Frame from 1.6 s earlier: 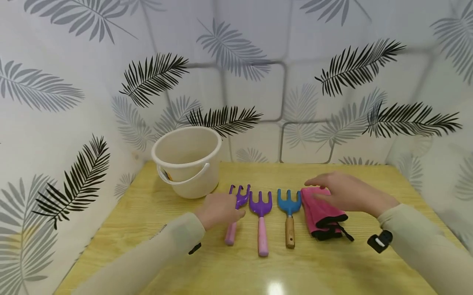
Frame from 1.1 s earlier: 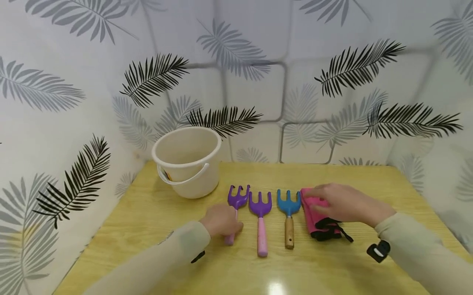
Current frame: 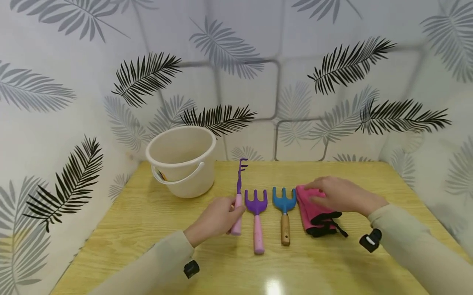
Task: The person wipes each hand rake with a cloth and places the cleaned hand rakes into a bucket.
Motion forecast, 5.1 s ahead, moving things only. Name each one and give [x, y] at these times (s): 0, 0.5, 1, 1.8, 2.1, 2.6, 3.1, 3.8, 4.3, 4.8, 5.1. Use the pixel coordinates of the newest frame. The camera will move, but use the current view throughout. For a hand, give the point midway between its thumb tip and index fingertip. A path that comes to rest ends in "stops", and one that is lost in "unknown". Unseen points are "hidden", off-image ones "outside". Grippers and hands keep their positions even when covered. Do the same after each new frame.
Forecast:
purple hand rake with pink handle: [239, 196] [246, 204] [247, 207] [250, 209] [251, 211] [256, 214] [256, 214] [250, 213] [253, 215] [255, 215] [257, 218]
pink cloth with black trim: [316, 211] [317, 212] [313, 212] [308, 193] [282, 208] [276, 210] [274, 211] [274, 209] [283, 199] [275, 205] [272, 200]
left hand: [243, 206] [251, 208] [251, 210] [255, 212] [259, 215] [262, 220] [262, 223] [258, 218] [260, 223] [262, 222] [265, 225]
right hand: [302, 191] [302, 188] [298, 195] [292, 180] [266, 193] [264, 201] [265, 207] [265, 201] [273, 192] [266, 200] [270, 196]

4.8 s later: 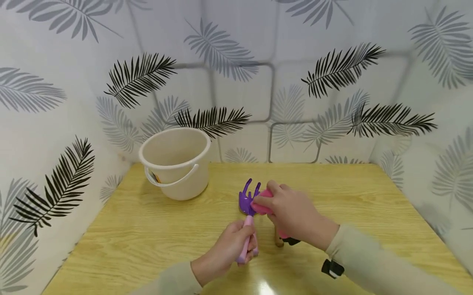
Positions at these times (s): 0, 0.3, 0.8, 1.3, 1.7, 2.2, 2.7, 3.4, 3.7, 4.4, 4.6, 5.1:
purple hand rake with pink handle: [249, 217] [252, 220] [251, 218] [257, 225] [253, 225] [255, 227] [250, 221] [251, 225] stops
pink cloth with black trim: [269, 207] [265, 202] [266, 201] [259, 200] [258, 211] [257, 197] [260, 211] [264, 218] [266, 222] [267, 208] [267, 213] [277, 209]
left hand: [256, 224] [259, 226] [257, 223] [262, 230] [260, 230] [260, 234] [256, 230] [258, 234] stops
right hand: [260, 202] [264, 198] [262, 197] [256, 197] [256, 204] [255, 194] [255, 206] [259, 214] [262, 216] [266, 204] [263, 208] [272, 206]

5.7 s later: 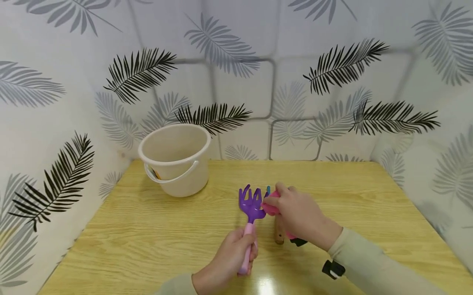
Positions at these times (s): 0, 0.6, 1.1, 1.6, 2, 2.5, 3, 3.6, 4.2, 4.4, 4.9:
pink cloth with black trim: [275, 207] [271, 213] [261, 213] [263, 209] [252, 216] [262, 210] [261, 211] [256, 209] [259, 206] [259, 211] [250, 210]
left hand: [257, 231] [254, 228] [249, 229] [248, 230] [244, 235] [249, 231] [250, 230] [251, 230] [252, 232] stops
right hand: [271, 203] [266, 207] [254, 207] [259, 205] [247, 212] [259, 206] [260, 207] [254, 201] [257, 202] [257, 208] [248, 204]

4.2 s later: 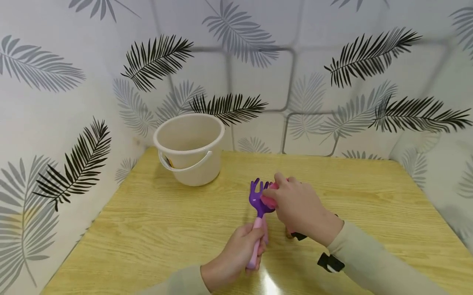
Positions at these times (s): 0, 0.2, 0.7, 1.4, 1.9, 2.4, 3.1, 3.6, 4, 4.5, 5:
pink cloth with black trim: [273, 200] [273, 206] [263, 204] [264, 206] [277, 208] [271, 213] [276, 206] [275, 207] [285, 196] [280, 207] [285, 196]
right hand: [271, 196] [271, 202] [261, 198] [262, 200] [277, 204] [268, 208] [275, 201] [273, 202] [281, 193] [279, 204] [282, 193]

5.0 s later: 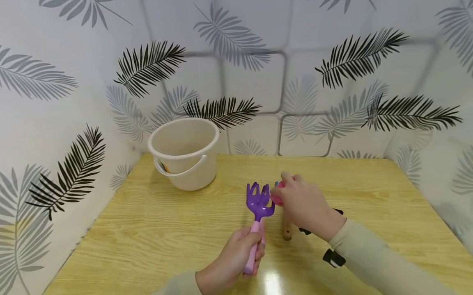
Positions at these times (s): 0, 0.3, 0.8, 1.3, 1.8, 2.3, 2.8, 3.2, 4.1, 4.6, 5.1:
pink cloth with black trim: [280, 197] [277, 208] [267, 211] [271, 197] [273, 211] [262, 206] [262, 194] [266, 211] [268, 212] [266, 211] [263, 205]
right hand: [277, 195] [275, 204] [263, 205] [267, 194] [273, 206] [261, 202] [261, 193] [265, 206] [266, 207] [266, 204] [261, 201]

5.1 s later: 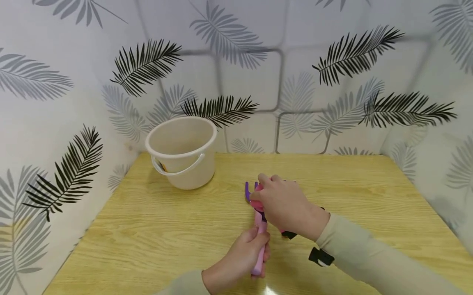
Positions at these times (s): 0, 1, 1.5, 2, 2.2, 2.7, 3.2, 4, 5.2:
pink cloth with black trim: [261, 203] [280, 206] [275, 208] [282, 194] [277, 204] [270, 205] [264, 207] [264, 205] [260, 198]
right hand: [260, 199] [277, 203] [272, 204] [279, 194] [276, 201] [266, 202] [264, 200] [264, 199] [259, 193]

